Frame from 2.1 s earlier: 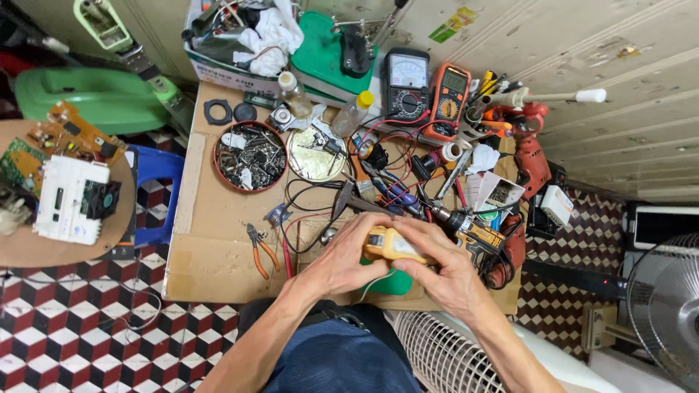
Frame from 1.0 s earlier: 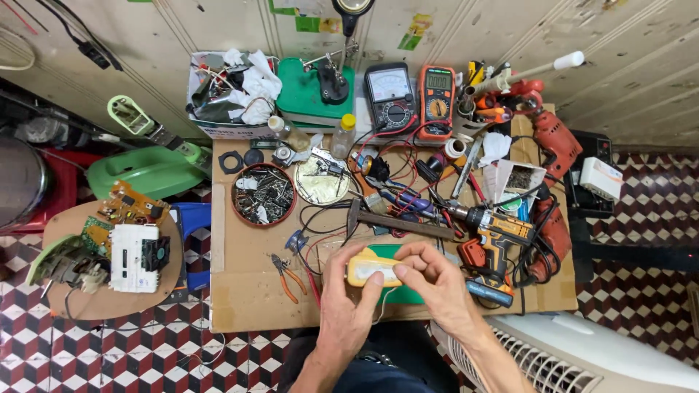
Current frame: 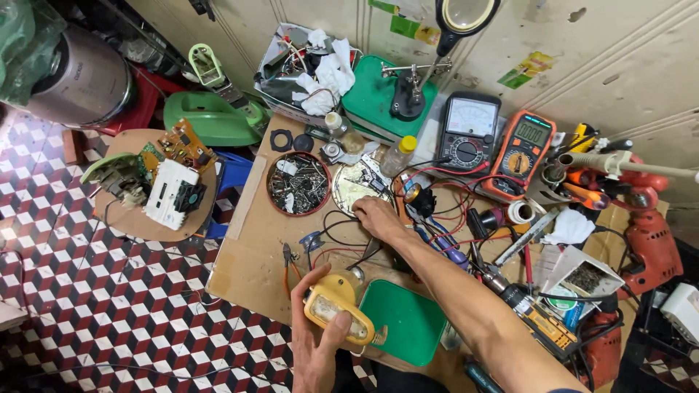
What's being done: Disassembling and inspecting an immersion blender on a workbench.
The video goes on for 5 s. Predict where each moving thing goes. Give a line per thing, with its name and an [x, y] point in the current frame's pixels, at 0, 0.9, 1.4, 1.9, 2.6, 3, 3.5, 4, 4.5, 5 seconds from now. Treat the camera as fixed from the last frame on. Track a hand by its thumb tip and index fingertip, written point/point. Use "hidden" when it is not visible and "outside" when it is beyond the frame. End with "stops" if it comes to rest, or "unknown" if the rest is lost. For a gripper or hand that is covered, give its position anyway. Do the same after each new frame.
yellow immersion blender: [339, 309] [330, 295] [344, 300] [365, 316] [361, 322] [362, 318] [365, 319] [366, 315] [371, 316] [374, 320]
left hand: [343, 315]/[321, 271] [331, 295]/[316, 259] [348, 303]/[330, 262] [371, 324]/[347, 277] [372, 331]/[347, 282] [373, 326]/[348, 280] [377, 327]/[353, 281] [379, 322]/[355, 279] [379, 321]/[356, 277] [383, 326]/[361, 281]
right hand: [357, 212]/[353, 208] [359, 210]/[356, 206] [398, 245]/[393, 240] [415, 339]/[410, 329] [394, 356]/[396, 346] [393, 365]/[390, 349] [402, 355]/[399, 342] [400, 356]/[406, 348] [434, 372]/[445, 335] [499, 333]/[524, 337]

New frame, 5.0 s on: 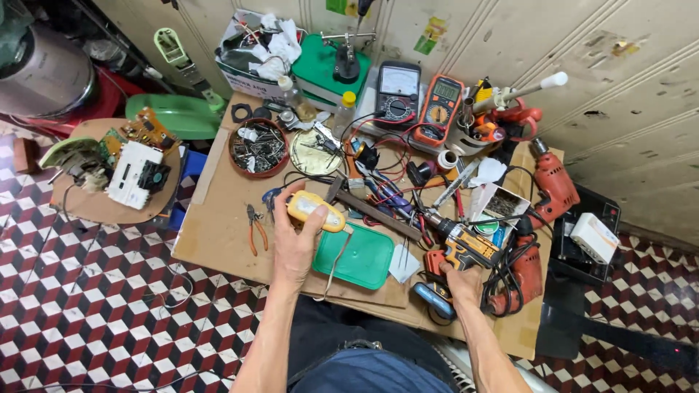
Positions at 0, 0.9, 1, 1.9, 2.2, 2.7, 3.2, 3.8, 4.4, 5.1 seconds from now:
yellow immersion blender: [316, 212] [311, 205] [306, 205] [309, 201] [306, 200] [306, 200] [306, 201] [312, 208] [309, 215] [304, 220]
yellow and black cordless drill: [466, 247] [528, 229] [535, 219] [518, 214] [518, 209] [523, 207] [519, 210] [494, 177] [463, 162] [450, 166]
left hand: [321, 209]/[304, 185] [318, 204]/[299, 178] [313, 205]/[293, 179] [315, 201]/[294, 175] [313, 200]/[292, 175] [312, 200]/[291, 175] [311, 199]/[289, 175] [319, 208]/[297, 181] [318, 216]/[297, 188] [314, 220]/[290, 191]
right hand: [441, 266]/[464, 269] [490, 260]/[491, 212] [503, 256]/[501, 222] [495, 254]/[497, 241] [495, 247]/[495, 234] [498, 248]/[499, 230] [493, 248]/[495, 227] [494, 230]/[482, 191] [459, 219]/[449, 189] [451, 221]/[438, 191]

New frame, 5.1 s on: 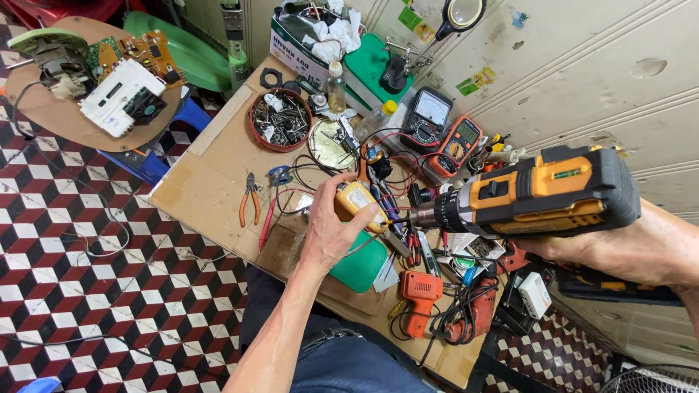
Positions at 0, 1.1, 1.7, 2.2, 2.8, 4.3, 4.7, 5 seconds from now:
yellow immersion blender: [360, 206] [372, 202] [362, 201] [375, 268] [406, 283] [428, 323] [431, 342] [428, 349]
yellow and black cordless drill: [548, 201] [450, 270] stops
left hand: [375, 209]/[352, 175] [385, 206]/[364, 172] [303, 215]/[316, 223] [336, 223]/[343, 234] [410, 206]/[407, 219] [460, 287]/[461, 283] [472, 339]/[473, 320] [486, 348]/[487, 323]
right hand: [522, 247]/[511, 219] [437, 280]/[435, 280] [357, 211]/[380, 186] [395, 290]/[415, 283] [404, 334]/[412, 311] [432, 357]/[410, 337] [434, 352]/[406, 335] [425, 348]/[396, 345]

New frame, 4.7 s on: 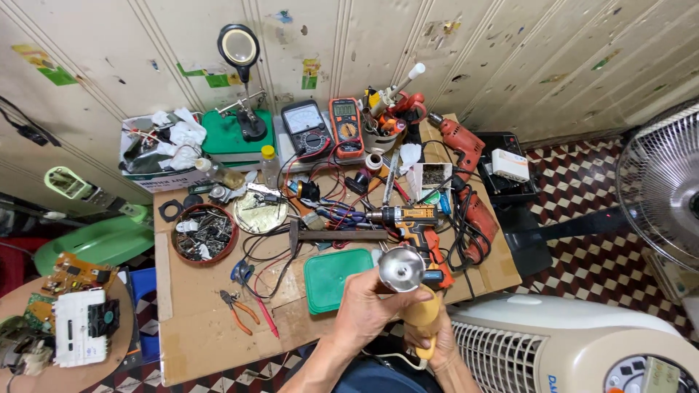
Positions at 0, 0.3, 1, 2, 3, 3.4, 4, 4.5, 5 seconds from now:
yellow immersion blender: [419, 306] [421, 314] [346, 281] [337, 278] [353, 275] [357, 282] [347, 283] [350, 262] [353, 263]
left hand: [423, 296]/[416, 278] [433, 297]/[423, 275] [318, 252]/[316, 255] [346, 350]/[343, 333] [439, 360]/[461, 377] [435, 355]/[459, 384] [393, 250]/[417, 247] [415, 284]/[412, 278] [445, 326]/[445, 317]
right hand: [444, 295]/[415, 304] [437, 298]/[415, 317] [374, 285]/[366, 278] [373, 326]/[365, 330] [455, 336]/[425, 328] [512, 347]/[489, 350] [465, 343]/[446, 349] [517, 265]/[503, 290] [419, 257]/[402, 259]

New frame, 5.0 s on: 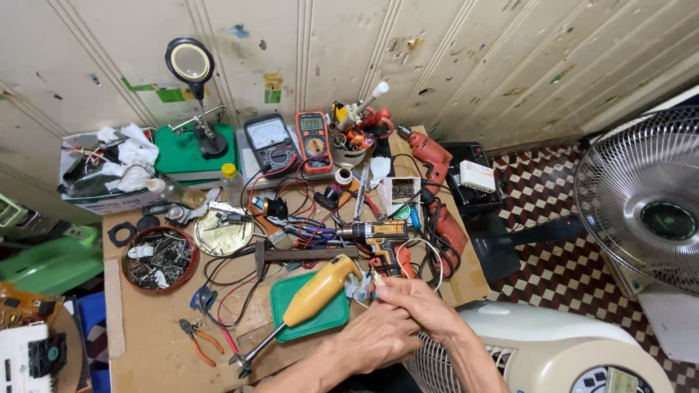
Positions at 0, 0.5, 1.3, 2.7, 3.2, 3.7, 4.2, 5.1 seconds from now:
yellow immersion blender: [315, 294] [302, 313] [291, 295] [296, 296] [293, 292] [290, 278] stops
left hand: [408, 358]/[408, 348] [266, 342]/[272, 350] [265, 293]/[250, 298] [242, 291]/[257, 283] [237, 284]/[253, 279] [232, 261]/[246, 251] [229, 243]/[248, 250] [219, 236]/[239, 243]
right hand: [381, 288]/[365, 288] [413, 165]/[414, 173] [392, 149]/[395, 147] [370, 161]/[365, 152] [372, 202]/[371, 197] [315, 303]/[323, 267] [321, 307]/[311, 281] [331, 299]/[317, 280]

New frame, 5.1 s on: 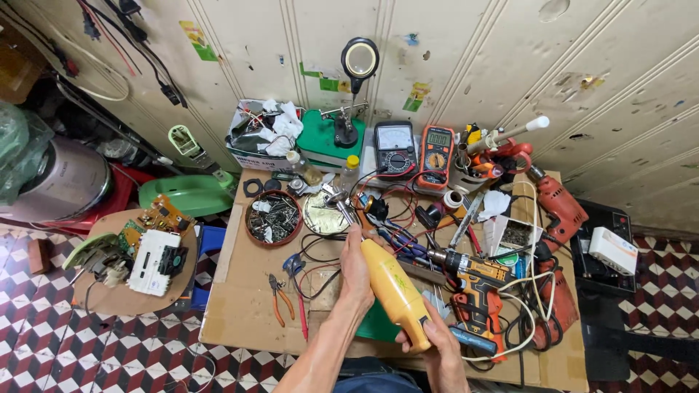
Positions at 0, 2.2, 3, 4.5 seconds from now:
yellow immersion blender: [391, 286] [432, 307] [402, 282] [435, 296]
left hand: [353, 225]/[366, 237] [388, 235]/[411, 252] [365, 225]/[381, 237] [406, 231]/[422, 248]
right hand: [432, 323]/[417, 297] [486, 356]/[446, 322] [451, 330]/[431, 296] [462, 337]/[452, 320]

